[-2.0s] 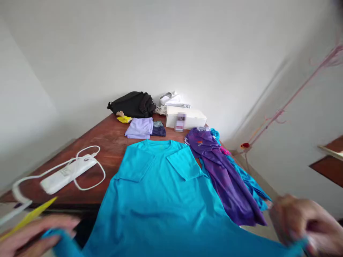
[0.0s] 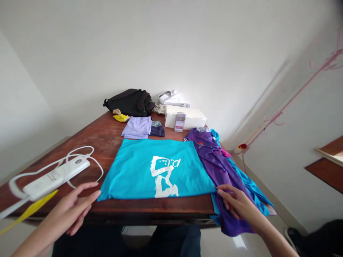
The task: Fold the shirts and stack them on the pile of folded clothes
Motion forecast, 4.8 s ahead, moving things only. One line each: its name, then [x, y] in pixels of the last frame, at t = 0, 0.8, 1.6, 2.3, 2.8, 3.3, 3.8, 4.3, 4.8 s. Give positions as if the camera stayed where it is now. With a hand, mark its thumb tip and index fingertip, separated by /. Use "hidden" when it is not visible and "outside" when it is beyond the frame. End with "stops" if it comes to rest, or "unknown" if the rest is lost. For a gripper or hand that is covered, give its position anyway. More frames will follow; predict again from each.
turquoise T-shirt with white print: [158, 169] [158, 170] [157, 186] [157, 188] [156, 204] [156, 167] [155, 160] [151, 170] [150, 171]
left hand: [101, 192]/[99, 184] [103, 192]/[99, 192] [87, 218]/[80, 211] unknown
right hand: [218, 190]/[216, 192] [213, 189]/[217, 197] [223, 206]/[220, 205] [228, 217]/[224, 211] [234, 164]/[231, 161] [191, 140]/[192, 141] [194, 134]/[195, 135] [207, 178]/[205, 178] [206, 175]/[203, 171]

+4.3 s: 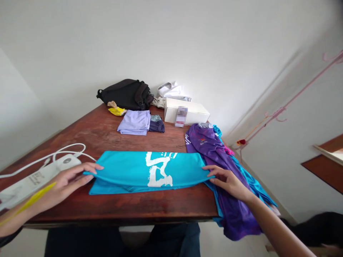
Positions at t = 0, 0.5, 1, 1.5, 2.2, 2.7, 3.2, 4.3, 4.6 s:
left hand: [94, 175]/[97, 174] [85, 185]/[90, 184] [124, 200]/[137, 188] [200, 175]/[198, 161] [196, 161]/[192, 166] [197, 160]/[191, 168] [210, 168]/[206, 165] [94, 192]/[98, 189] [89, 192]/[93, 191]
right hand: [211, 179]/[209, 179] [210, 176]/[205, 171] [210, 169]/[205, 167] [202, 165]/[198, 159] [199, 165]/[198, 161] [202, 166]/[203, 162] [206, 166]/[205, 168] [206, 176]/[204, 166] [208, 180]/[205, 173]

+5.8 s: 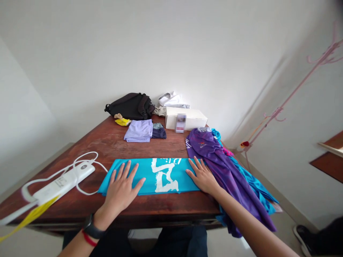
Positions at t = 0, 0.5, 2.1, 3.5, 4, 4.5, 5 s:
turquoise T-shirt with white print: [156, 176] [157, 176] [151, 177] [143, 176] [144, 178] stops
left hand: [142, 179]/[136, 163] [150, 186]/[143, 166] [148, 170]/[141, 148] [127, 166]/[129, 157] [146, 169]/[151, 157] [141, 170]/[145, 158] [140, 170]/[144, 158]
right hand: [187, 171]/[190, 159] [195, 162]/[193, 156] [148, 149]/[144, 152] [161, 164]/[160, 163] [151, 188]/[144, 169] [150, 201]/[141, 173] [151, 182]/[146, 165]

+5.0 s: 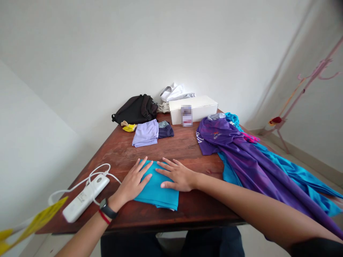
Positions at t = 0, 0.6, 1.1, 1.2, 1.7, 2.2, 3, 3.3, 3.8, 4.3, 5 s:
turquoise T-shirt with white print: [154, 186] [155, 187] [156, 196] [156, 197] [157, 195] [157, 193] [155, 191] [149, 179] [141, 140] [141, 133] [143, 133]
left hand: [150, 175]/[152, 162] [141, 168]/[136, 160] [148, 172]/[142, 174] [149, 173]/[144, 176] [149, 165]/[150, 162] [150, 172]/[157, 161] [154, 172]/[162, 160] [146, 150]/[155, 145] [140, 142]/[146, 139] [141, 135]/[139, 131] [140, 134]/[138, 131]
right hand: [161, 189]/[155, 170] [164, 167]/[162, 166] [164, 173]/[167, 172] [165, 174]/[167, 173] [162, 171]/[161, 161] [161, 172]/[157, 166] [162, 164]/[155, 162] [156, 153]/[152, 155] [149, 123]/[144, 128] [150, 127]/[152, 121] [150, 127]/[152, 121]

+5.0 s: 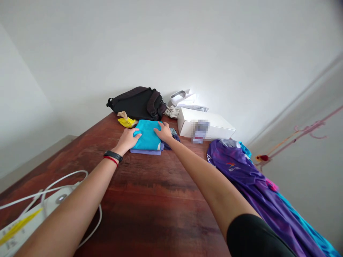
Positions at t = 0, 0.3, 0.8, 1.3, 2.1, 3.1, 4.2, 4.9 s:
left hand: [140, 134]/[138, 129] [141, 135]/[138, 129] [159, 141]/[153, 129] [189, 191]/[192, 180] [195, 198]/[195, 200] [194, 199]/[192, 205] [192, 195]/[197, 194] [191, 193]/[197, 195]
right hand: [154, 129]/[159, 122] [155, 132]/[158, 126] [192, 189]/[187, 168] [207, 201]/[197, 192] [209, 214]/[194, 199] [208, 215]/[193, 202] [210, 217]/[193, 199] [213, 219]/[193, 195]

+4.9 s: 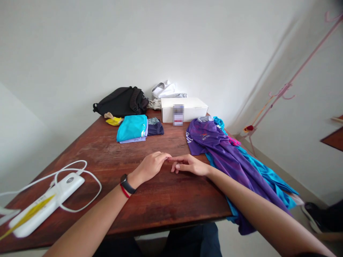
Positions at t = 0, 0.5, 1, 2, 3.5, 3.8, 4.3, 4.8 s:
right hand: [176, 168]/[166, 160] [176, 168]/[166, 158] [176, 170]/[165, 158] [176, 171]/[165, 157] [177, 172]/[165, 157] [178, 171]/[165, 158] [178, 171]/[165, 159] [192, 146]/[193, 143]

